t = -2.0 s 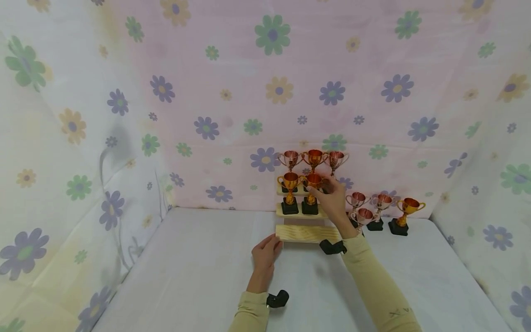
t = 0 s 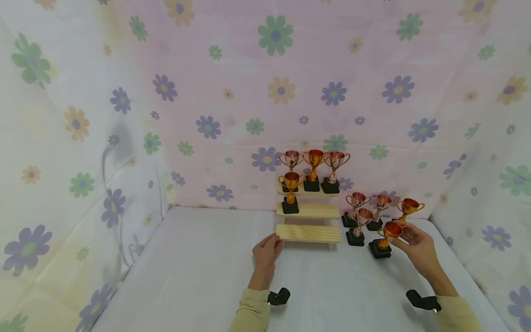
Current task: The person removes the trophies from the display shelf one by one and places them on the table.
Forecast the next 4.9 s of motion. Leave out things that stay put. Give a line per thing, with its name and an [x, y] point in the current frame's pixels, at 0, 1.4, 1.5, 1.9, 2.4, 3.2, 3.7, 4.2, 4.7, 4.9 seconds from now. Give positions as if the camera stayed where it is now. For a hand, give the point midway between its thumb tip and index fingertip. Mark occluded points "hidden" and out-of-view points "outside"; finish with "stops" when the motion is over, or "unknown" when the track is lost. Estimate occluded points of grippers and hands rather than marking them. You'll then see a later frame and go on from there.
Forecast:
gold trophy cup: [291, 193] [291, 193] [291, 193] [291, 193] [291, 193] [291, 193] [290, 193] [291, 194] [297, 202] [303, 209]
right hand: [385, 230] [384, 224] [384, 228] [370, 257] [318, 242] [294, 187] [283, 181] [285, 181] [292, 193] [299, 201]

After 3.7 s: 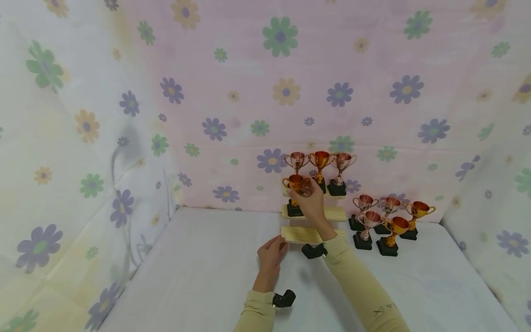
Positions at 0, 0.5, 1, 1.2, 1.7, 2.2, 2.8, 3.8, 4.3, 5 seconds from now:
gold trophy cup: [295, 195] [296, 196] [302, 203] [308, 211] [331, 238] [366, 269] [415, 268] [421, 241] stops
right hand: [288, 183] [290, 182] [297, 194] [304, 203] [328, 233] [364, 260] [413, 259] [418, 230] stops

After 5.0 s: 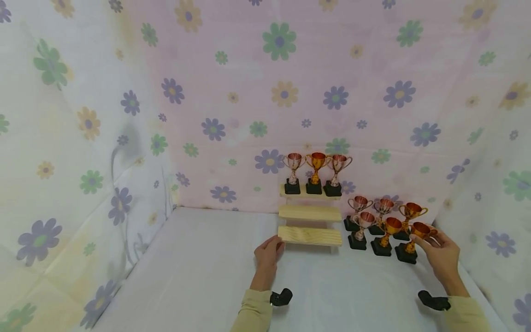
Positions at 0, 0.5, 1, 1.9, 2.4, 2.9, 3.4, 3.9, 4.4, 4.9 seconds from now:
rose-pink trophy cup: [293, 173] [293, 173] [293, 173] [293, 173] [293, 173] [294, 173] [292, 173] [281, 177] [266, 195] [267, 208]
left hand: [274, 237] [274, 237] [272, 237] [273, 175] [284, 161] [292, 165] [289, 161] [277, 165] [262, 186] [263, 200]
right hand: [411, 230] [410, 230] [403, 258] [335, 240] stops

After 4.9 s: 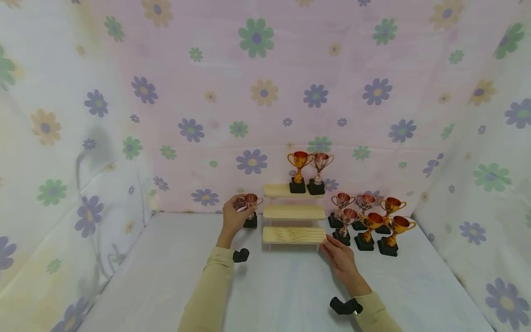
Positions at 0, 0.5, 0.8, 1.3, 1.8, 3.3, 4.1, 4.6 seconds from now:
left hand: [247, 201] [245, 199] [243, 200] [242, 203] [235, 218] [294, 157] [296, 157] [288, 159]

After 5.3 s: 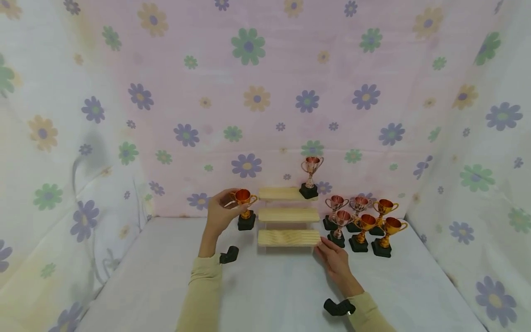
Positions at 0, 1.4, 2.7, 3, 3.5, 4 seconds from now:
gold trophy cup: [245, 209] [224, 213] stops
rose-pink trophy cup: [310, 177] [310, 177] [310, 177] [310, 177] [310, 177] [297, 188]
left hand: [239, 198] [214, 210] [286, 173] [303, 164] [307, 163] [292, 177]

